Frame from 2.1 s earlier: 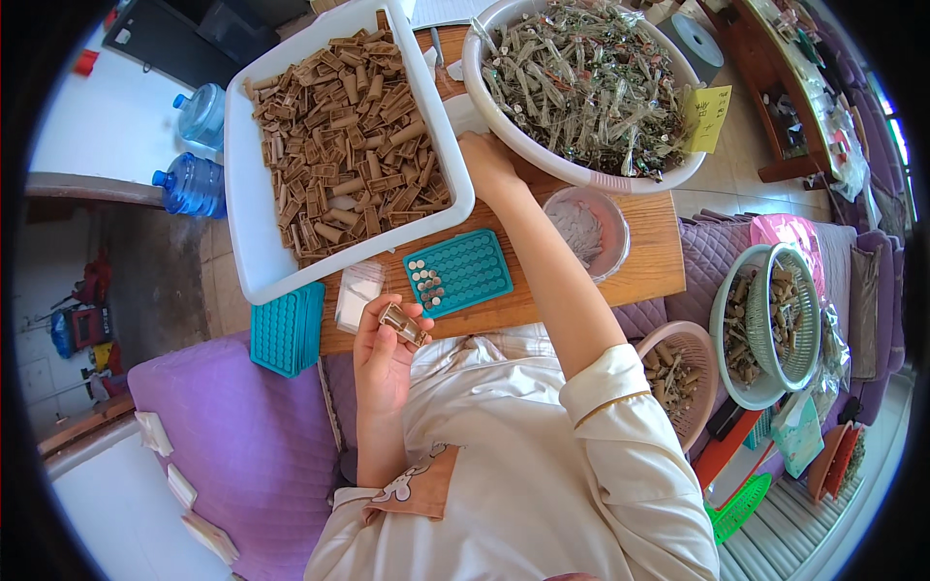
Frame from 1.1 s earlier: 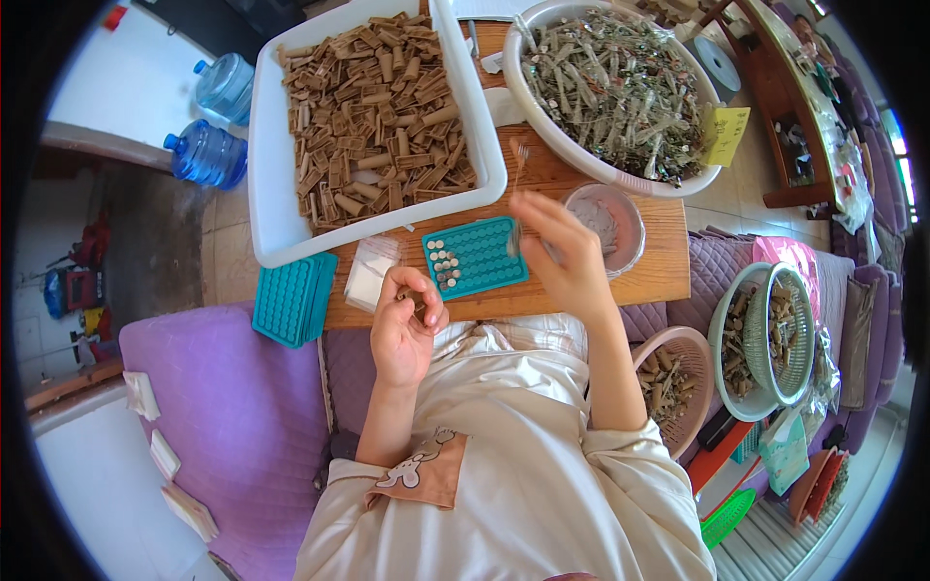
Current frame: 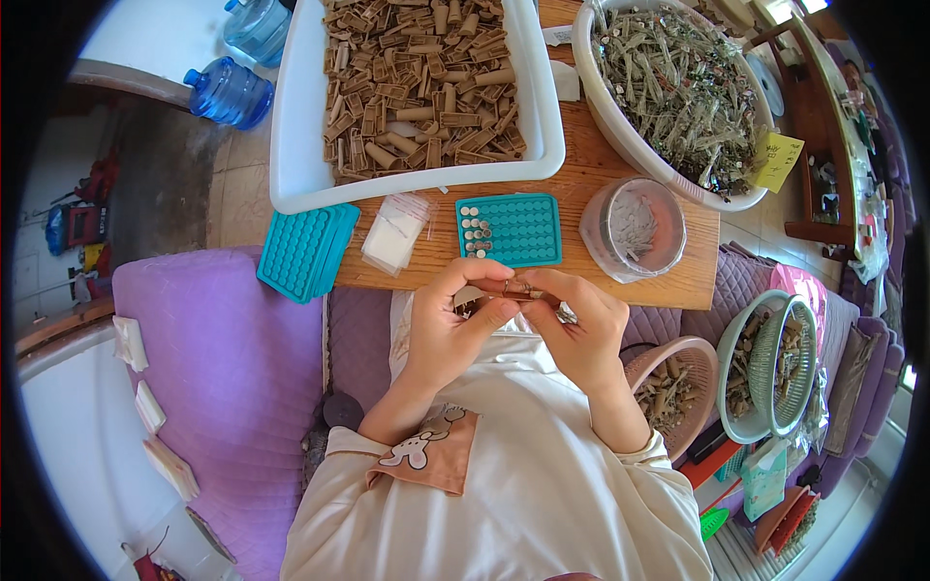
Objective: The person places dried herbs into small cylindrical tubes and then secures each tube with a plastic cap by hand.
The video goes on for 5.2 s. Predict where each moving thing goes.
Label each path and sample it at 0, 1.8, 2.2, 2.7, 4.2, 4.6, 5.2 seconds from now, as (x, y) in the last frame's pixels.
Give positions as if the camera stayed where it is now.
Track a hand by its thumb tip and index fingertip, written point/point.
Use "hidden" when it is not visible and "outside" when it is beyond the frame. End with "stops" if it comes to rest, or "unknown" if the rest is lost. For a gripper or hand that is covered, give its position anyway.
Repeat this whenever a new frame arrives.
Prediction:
brown plastic half-tube shell: (509, 288) (493, 278) (484, 269) (487, 266) (454, 281) (450, 279) (465, 282)
LED wire light module: (487, 302) (499, 284) (482, 267) (490, 267) (454, 276) (451, 279) (464, 277)
silver button battery: hidden hidden hidden hidden hidden (489, 237) (470, 274)
left hand: (516, 306)/(506, 276) (481, 282)/(493, 240) (459, 262)/(477, 233) (481, 270)/(488, 240) (449, 274)/(455, 248) (446, 275)/(457, 253) (462, 281)/(470, 255)
right hand: (526, 299)/(533, 278) (515, 302)/(520, 282) (517, 299)/(519, 260) (503, 285)/(507, 234) (473, 268)/(467, 260) (500, 234)/(497, 218) (483, 279)/(485, 273)

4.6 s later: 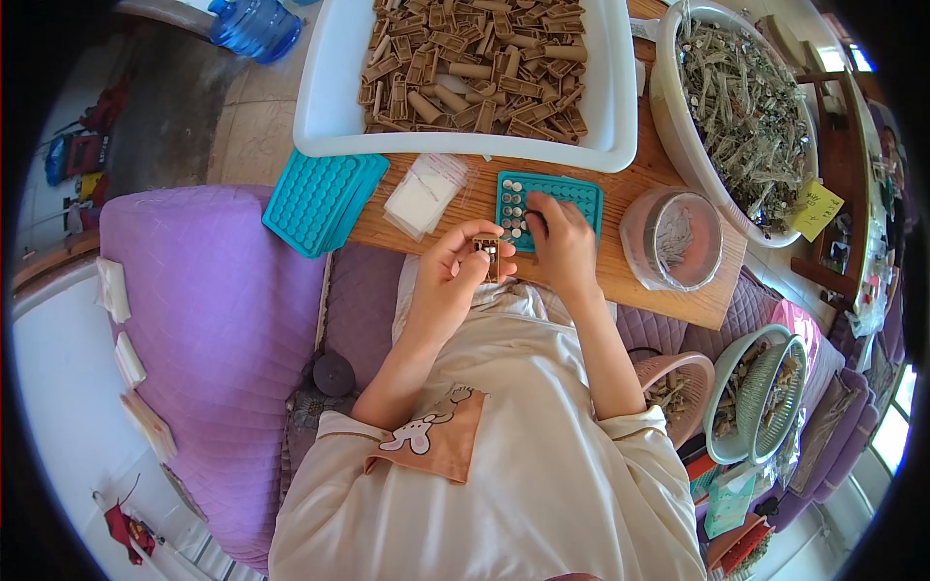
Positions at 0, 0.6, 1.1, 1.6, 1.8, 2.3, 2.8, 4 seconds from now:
brown plastic half-tube shell: (485, 257) (502, 263) (527, 262) (501, 248) (477, 253) (485, 259) (515, 260) (474, 283)
LED wire light module: (487, 257) (502, 257) (528, 264) (491, 254) (478, 250) (485, 256) (517, 260) (483, 282)
silver button battery: (526, 216) (512, 256) (531, 264) hidden hidden hidden hidden hidden
left hand: (482, 251)/(498, 230) (500, 262)/(512, 235) (521, 274)/(534, 243) (502, 256)/(514, 232) (476, 245)/(493, 228) (480, 248)/(497, 232) (509, 264)/(522, 240) (470, 285)/(490, 268)
right hand: (538, 216)/(538, 198) (523, 264)/(530, 259) (538, 270)/(556, 267) (522, 265)/(522, 252) (536, 243)/(544, 219) (535, 234)/(536, 218) (530, 264)/(541, 258) (501, 42)/(492, 35)

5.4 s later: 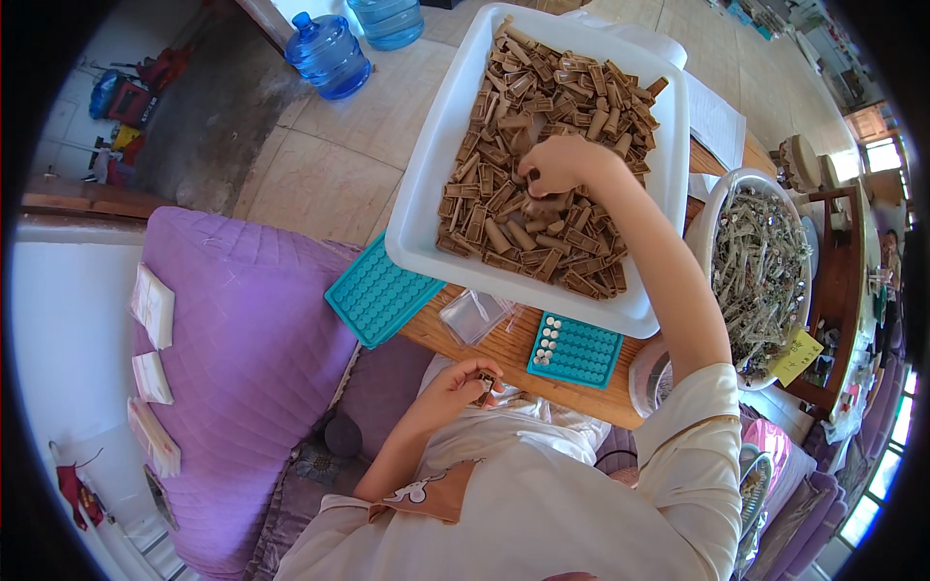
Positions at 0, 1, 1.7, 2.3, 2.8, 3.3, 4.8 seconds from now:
brown plastic half-tube shell: (487, 385) (483, 384) (484, 372) (541, 368) (564, 404) (570, 393) (568, 413)
LED wire light module: (494, 386) (489, 385) (491, 368) (556, 355) (587, 373) (585, 364) hidden
brown plastic half-tube cover: hidden hidden (555, 158) (647, 333) (578, 399) (582, 396) (572, 407)
left hand: (481, 386)/(499, 375) (478, 386)/(497, 374) (471, 367)/(488, 342) (529, 370)/(541, 331) (563, 422)/(573, 378) (573, 415)/(579, 371) (569, 431)/(581, 393)
right hand: (543, 177)/(531, 160) (527, 133)/(508, 106) (579, 164)/(572, 146) (649, 350)/(659, 331) (569, 420)/(590, 397) (570, 412)/(591, 397) (667, 358)/(669, 351)

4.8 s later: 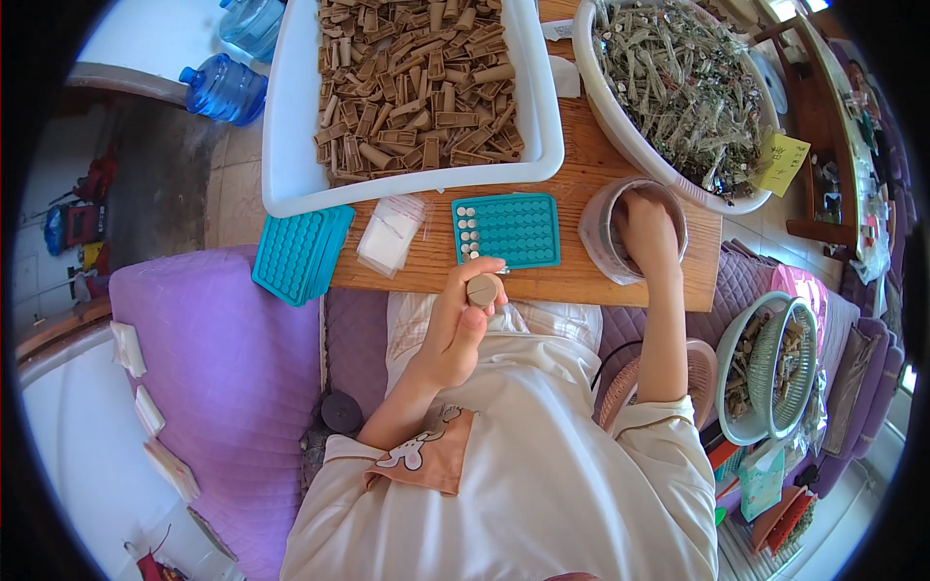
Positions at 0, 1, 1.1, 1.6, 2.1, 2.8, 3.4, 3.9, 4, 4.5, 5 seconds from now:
brown plastic half-tube shell: (481, 292) (506, 299) (504, 301) (497, 298) (491, 280) (501, 295) (519, 298) (532, 334) (558, 332) hidden hidden
brown plastic half-tube cover: (484, 283) (514, 298) (513, 299) (506, 297) (500, 279) (509, 295) (524, 292) (537, 329) (563, 326) hidden hidden
left hand: (485, 312)/(495, 267) (488, 284)/(516, 261) (488, 284)/(517, 262) (489, 275)/(521, 272) (479, 258)/(509, 255) (497, 277)/(513, 272) (528, 314)/(501, 282) (544, 346)/(506, 334) (565, 351)/(533, 327) (455, 120)/(452, 105) (473, 101)/(469, 92)
right hand: (627, 211)/(627, 203) (553, 277)/(558, 257) (541, 283)/(545, 264) (529, 279)/(529, 271) (523, 255)/(524, 248) (520, 278)/(522, 270) (525, 309)/(529, 274) (538, 345)/(528, 317) (556, 342)/(549, 313) (671, 372)/(672, 364) (709, 146)/(712, 131)

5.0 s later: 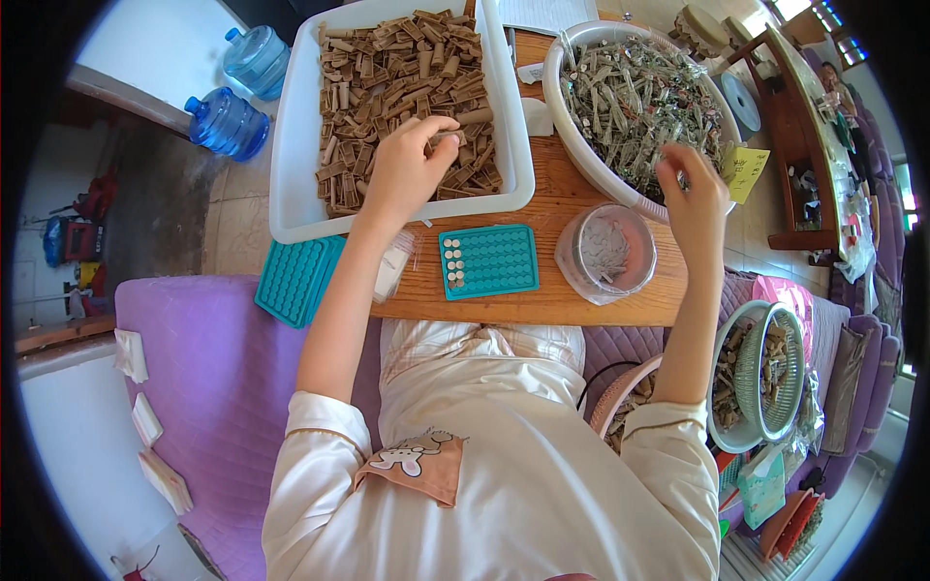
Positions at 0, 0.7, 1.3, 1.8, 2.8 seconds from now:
brown plastic half-tube shell: (443, 138) (468, 247) (449, 272) (472, 317) (460, 304)
LED wire light module: (680, 177) (730, 98) (603, 180) (483, 321) (483, 320)
left hand: (454, 143)/(450, 135) (464, 256)/(479, 233) (435, 291)/(463, 248) (484, 348)/(481, 286) (438, 310)/(452, 267)
right hand: (662, 165)/(665, 151) (760, 66)/(763, 66) (607, 192)/(613, 171) (496, 337)/(493, 325) (500, 330)/(512, 301)

